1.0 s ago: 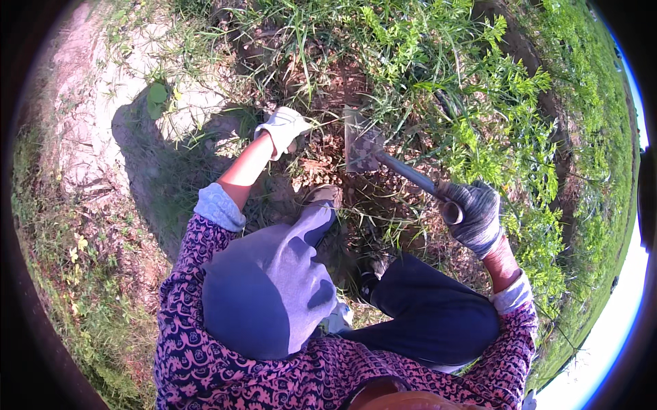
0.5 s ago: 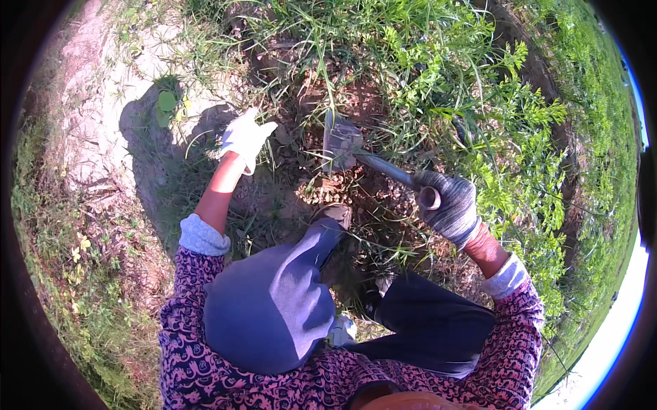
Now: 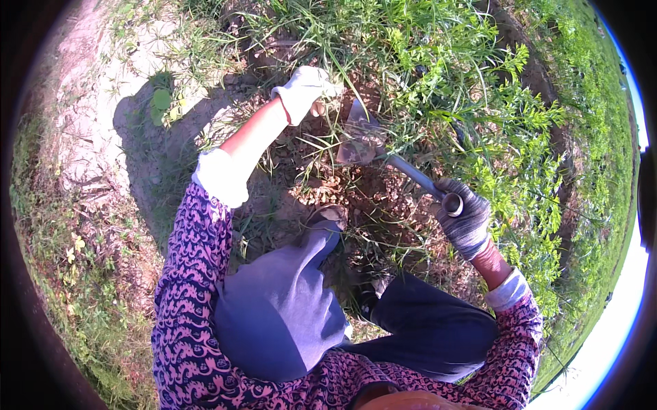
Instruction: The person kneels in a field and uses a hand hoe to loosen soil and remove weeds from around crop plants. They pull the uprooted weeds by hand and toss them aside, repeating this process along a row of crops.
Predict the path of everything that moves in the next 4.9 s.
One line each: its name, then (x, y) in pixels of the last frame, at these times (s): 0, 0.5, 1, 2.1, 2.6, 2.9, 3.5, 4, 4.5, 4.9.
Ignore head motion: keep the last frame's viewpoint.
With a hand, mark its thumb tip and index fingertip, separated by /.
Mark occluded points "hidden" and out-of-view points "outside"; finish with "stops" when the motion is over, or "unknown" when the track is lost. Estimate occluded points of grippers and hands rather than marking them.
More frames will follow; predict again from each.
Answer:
short metal hand hoe: (398, 163) (399, 127) (393, 102) (378, 116) (347, 78) (360, 108) (335, 80) (319, 71) (298, 28) (307, 39)
clump of long-bladed grass weeds: (326, 53) (302, 45) (330, 45) (295, 62) (291, 59) (269, 88) (255, 127) stops
left hand: (328, 85)/(333, 91) (263, 59)/(264, 53) (310, 66)/(310, 62) (276, 65)/(275, 73) (272, 72)/(274, 74) (227, 103)/(229, 105) (230, 141)/(229, 146) stops
right hand: (436, 196)/(437, 183) (429, 171)/(435, 149) (420, 143)/(427, 121) (409, 152)/(411, 138) (370, 96)/(371, 92) (388, 134)/(390, 121) (351, 94)/(354, 87) (335, 85)/(340, 80) (303, 42)/(307, 38) (315, 56)/(318, 51)

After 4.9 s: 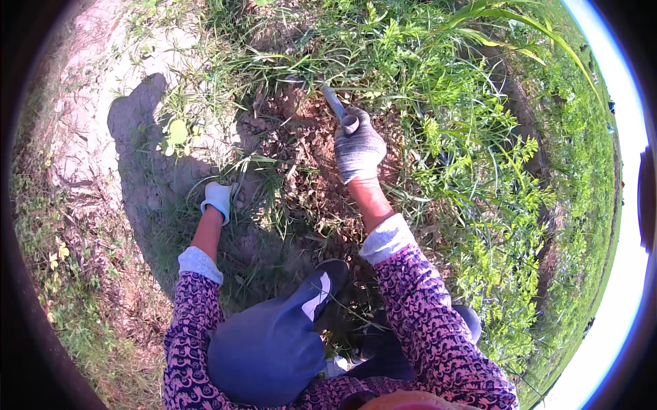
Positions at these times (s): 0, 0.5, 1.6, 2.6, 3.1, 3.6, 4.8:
short metal hand hoe: (334, 102) (339, 179) (448, 307) (447, 273) (447, 267) (446, 273) (466, 277)
tuft of green grass weeds: hidden hidden (426, 190) (431, 169) (427, 171) (410, 171) (420, 197)
left hand: (230, 185)/(230, 188) (212, 186)/(208, 192) (283, 175)/(282, 159) (394, 180)/(396, 174) (393, 177)/(392, 176) (395, 160)/(396, 172) (402, 190)/(396, 200)
right hand: (339, 123)/(342, 117) (357, 208)/(353, 194) (450, 336)/(462, 322) (450, 303)/(461, 288) (455, 285)/(461, 275) (453, 301)/(462, 287) (467, 313)/(480, 299)

